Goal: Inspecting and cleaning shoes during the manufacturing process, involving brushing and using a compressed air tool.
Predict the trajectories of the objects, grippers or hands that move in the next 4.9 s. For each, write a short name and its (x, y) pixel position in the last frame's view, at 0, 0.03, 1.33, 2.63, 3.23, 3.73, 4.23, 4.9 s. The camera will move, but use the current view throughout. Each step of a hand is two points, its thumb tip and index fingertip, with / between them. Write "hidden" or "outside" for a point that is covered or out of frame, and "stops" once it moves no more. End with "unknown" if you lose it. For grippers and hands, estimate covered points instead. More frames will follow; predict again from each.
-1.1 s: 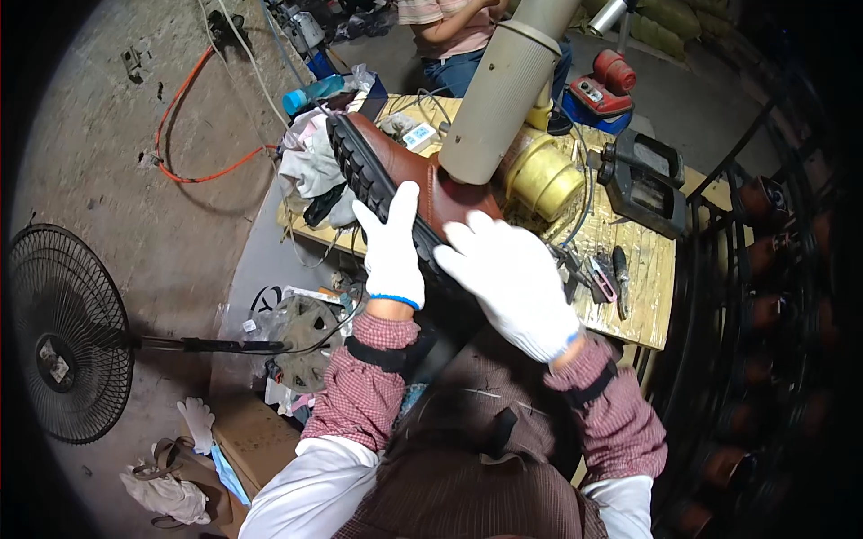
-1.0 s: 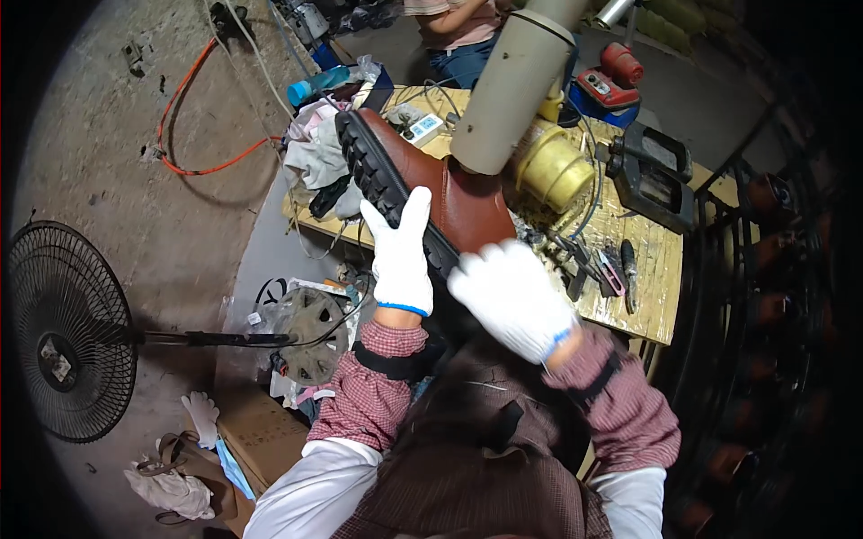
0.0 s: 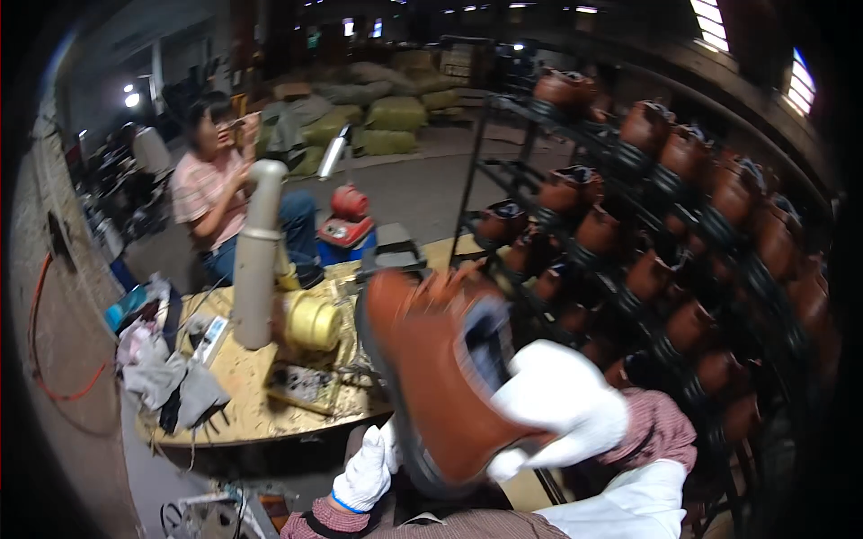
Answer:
brown leather boot with black sole: (438, 377) (462, 345) hidden hidden hidden hidden hidden hidden
brown leather boot with black sole: (562, 93) (562, 93) (452, 203) (279, 419) (286, 431) (275, 400) (248, 398) (280, 378)
small dark brush: hidden hidden hidden (371, 411) (371, 457) (421, 392) (417, 361) (420, 363)
left hand: (371, 428)/(405, 413) (373, 423)/(407, 408) (376, 380)/(401, 363) (270, 455)/(281, 432) (279, 458)/(288, 437) (235, 412)/(254, 387) (204, 418)/(223, 389) (248, 384)/(247, 370)
right hand: (494, 468)/(507, 423) (515, 435)/(534, 392) (513, 292)/(489, 283) (410, 425)/(398, 401) (409, 473)/(388, 441) (449, 419)/(444, 392) (442, 378)/(440, 350) (468, 439)/(463, 410)

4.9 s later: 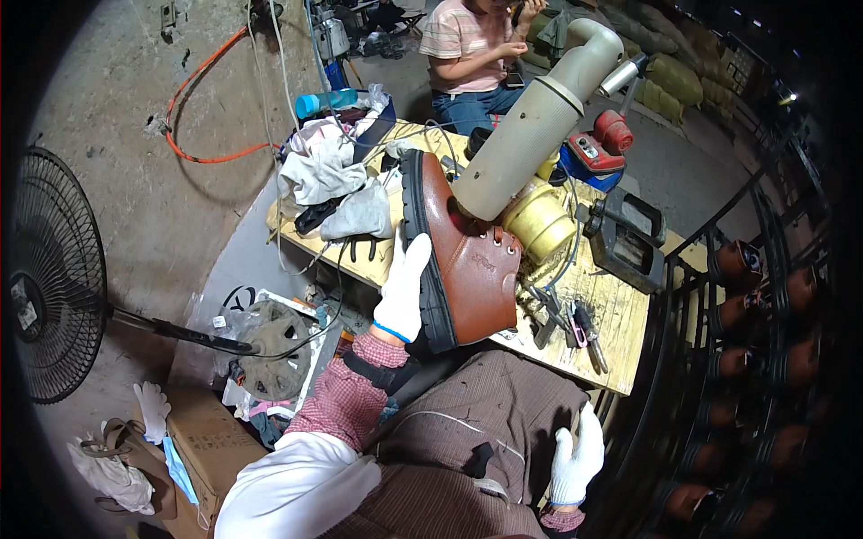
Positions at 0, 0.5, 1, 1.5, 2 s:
brown leather boot with black sole: (456, 256) (434, 196) (437, 233) (423, 206) (398, 278)
left hand: (418, 243)/(424, 226) (427, 195)/(418, 164) (419, 250)/(383, 224) (401, 180)/(364, 184) (346, 268)/(385, 257)
right hand: (563, 435)/(586, 409) (568, 416)/(587, 390) (453, 332)/(442, 314) (531, 448)/(532, 439) (531, 431)/(547, 403)

